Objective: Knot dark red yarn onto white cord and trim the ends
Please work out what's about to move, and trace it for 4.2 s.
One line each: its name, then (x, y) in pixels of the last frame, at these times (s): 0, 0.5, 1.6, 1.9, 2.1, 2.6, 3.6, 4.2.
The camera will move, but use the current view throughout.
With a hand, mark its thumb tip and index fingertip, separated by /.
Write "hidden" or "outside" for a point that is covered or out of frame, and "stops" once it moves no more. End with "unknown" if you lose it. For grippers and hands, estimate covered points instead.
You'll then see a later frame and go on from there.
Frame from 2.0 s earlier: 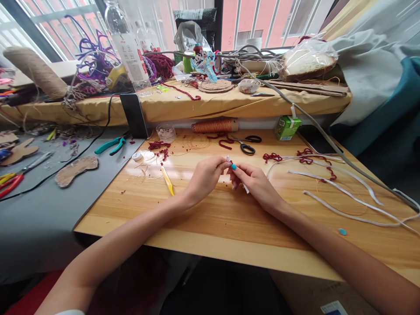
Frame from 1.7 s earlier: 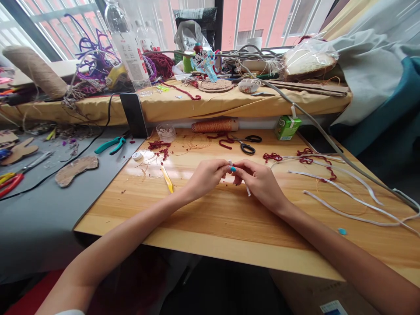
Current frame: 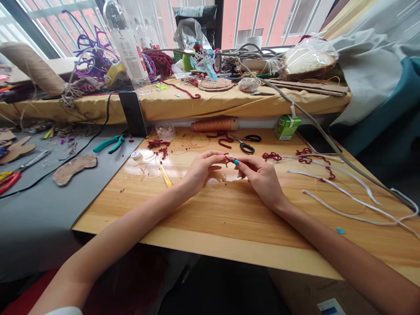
short folded white cord: (239, 167) (242, 168) (234, 160) (235, 159) (236, 158) (236, 159) (246, 175) (249, 178)
dark red yarn piece: (228, 160) (235, 166) (232, 168) (233, 165) (234, 166) stops
left hand: (225, 156)/(225, 157) (228, 162)/(229, 156) (237, 172)/(228, 172) (231, 165)/(231, 167) (224, 167)/(232, 161) (231, 166)/(236, 162) (230, 162)/(230, 158) (228, 166)/(231, 164)
right hand: (236, 163)/(230, 161) (237, 160)/(231, 159) (236, 163)/(231, 157) (238, 161)/(233, 156) (238, 160)/(234, 156) (238, 160)/(235, 162) (233, 163)/(233, 167) (234, 164)/(235, 172)

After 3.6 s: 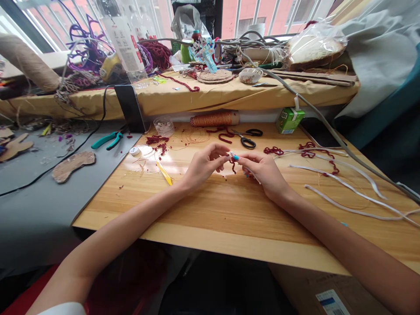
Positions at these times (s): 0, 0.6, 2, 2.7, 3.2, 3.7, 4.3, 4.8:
left hand: (230, 157)/(231, 153) (228, 161)/(231, 159) (227, 160)/(230, 162) stops
right hand: (233, 158)/(233, 162) (234, 158)/(236, 167) (232, 161)/(230, 167) (231, 161)/(230, 162) (231, 166)/(230, 162) stops

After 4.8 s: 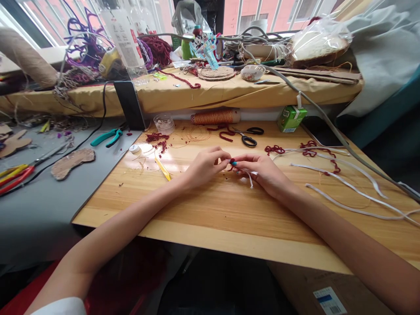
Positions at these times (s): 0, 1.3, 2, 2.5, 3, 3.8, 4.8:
short folded white cord: (249, 174) (251, 174) (253, 173) (254, 171) (246, 170) (237, 157) (246, 169)
left hand: (229, 160)/(231, 162) (228, 160)/(231, 161) (230, 162)/(230, 160) (225, 156)/(227, 156) (228, 150)/(225, 157) (232, 156)/(231, 158) (229, 157)/(231, 157)
right hand: (233, 165)/(232, 162) (235, 164)/(233, 161) (235, 163)/(236, 162) (238, 160)/(235, 158) (236, 159)/(235, 152) (238, 158)/(234, 148) (234, 158)/(231, 160)

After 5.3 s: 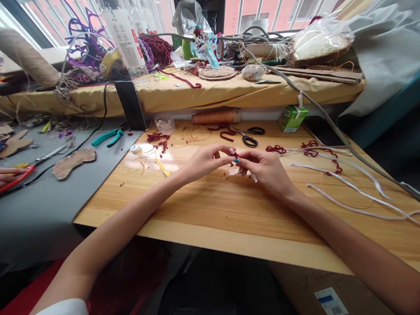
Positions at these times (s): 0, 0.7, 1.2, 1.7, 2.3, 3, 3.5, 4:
short folded white cord: (247, 169) (237, 172) (244, 163) (235, 158) (234, 159) (235, 157) stops
dark red yarn piece: (235, 160) (228, 166) (236, 159) (234, 163) (228, 167) (229, 168) (235, 160) (237, 162)
left hand: (232, 157)/(235, 154) (227, 155)/(229, 156) (229, 164)/(229, 166) (235, 166)/(235, 160) (231, 163)/(233, 165) (228, 158)/(229, 163) (235, 163)/(238, 163) (237, 165)/(240, 167)
right hand: (234, 159)/(233, 161) (233, 167)/(229, 173) (240, 156)/(233, 156) (238, 160)/(230, 159) (238, 161)/(229, 161) (234, 170)/(224, 170) (243, 158)/(236, 158) (241, 160)/(240, 165)

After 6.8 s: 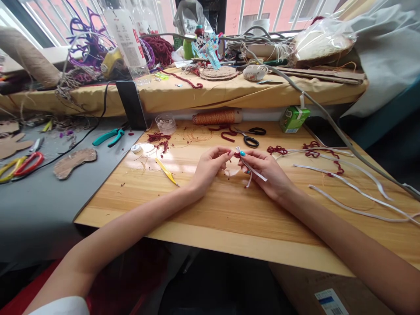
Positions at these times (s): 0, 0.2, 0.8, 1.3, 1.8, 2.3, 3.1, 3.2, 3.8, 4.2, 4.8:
short folded white cord: (251, 169) (251, 169) (237, 156) (235, 155) (236, 155) (237, 155) (234, 156) (234, 157) (245, 177) (248, 177) (247, 171)
dark red yarn piece: (234, 156) (233, 156) (233, 156) (233, 162) (234, 162) (235, 162) (237, 164) (237, 163) (237, 168) (238, 165) (237, 160)
left hand: (233, 153)/(232, 154) (230, 152)/(229, 152) (231, 151)/(234, 152) (232, 153)/(235, 152) (235, 155)/(235, 156) (237, 157)/(238, 155) (235, 158)/(226, 153) (235, 158)/(226, 153) (234, 162)/(229, 158) (235, 161)/(232, 159) (232, 165)/(233, 160)
right hand: (241, 156)/(238, 156) (239, 155)/(236, 157) (241, 157)/(234, 155) (239, 158)/(233, 154) (239, 157)/(233, 151) (240, 155)/(234, 151) (238, 157)/(238, 154) (239, 158)/(237, 155) (242, 168)/(237, 170) (242, 162)/(237, 162) (244, 159)/(240, 159)

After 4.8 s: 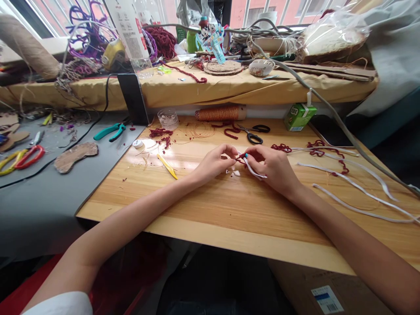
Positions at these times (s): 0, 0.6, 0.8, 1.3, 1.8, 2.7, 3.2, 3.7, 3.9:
short folded white cord: (251, 169) (250, 168) (242, 176) (244, 174) (248, 173) (242, 171) (242, 168) (236, 173) (232, 173)
left hand: (236, 162)/(237, 157) (230, 161)/(234, 157) (233, 162)/(235, 158) (231, 160)/(234, 160) (236, 160)/(232, 159) (232, 162)/(227, 172) (231, 159)/(229, 164) (228, 153)/(236, 154) (230, 155)/(238, 155)
right hand: (248, 157)/(244, 157) (252, 155)/(247, 154) (251, 152)/(244, 145) (242, 162)/(237, 162) (246, 157)/(241, 157) (255, 155)/(252, 157) (257, 151)/(251, 149) (244, 159)/(239, 154) (240, 163)/(235, 159)

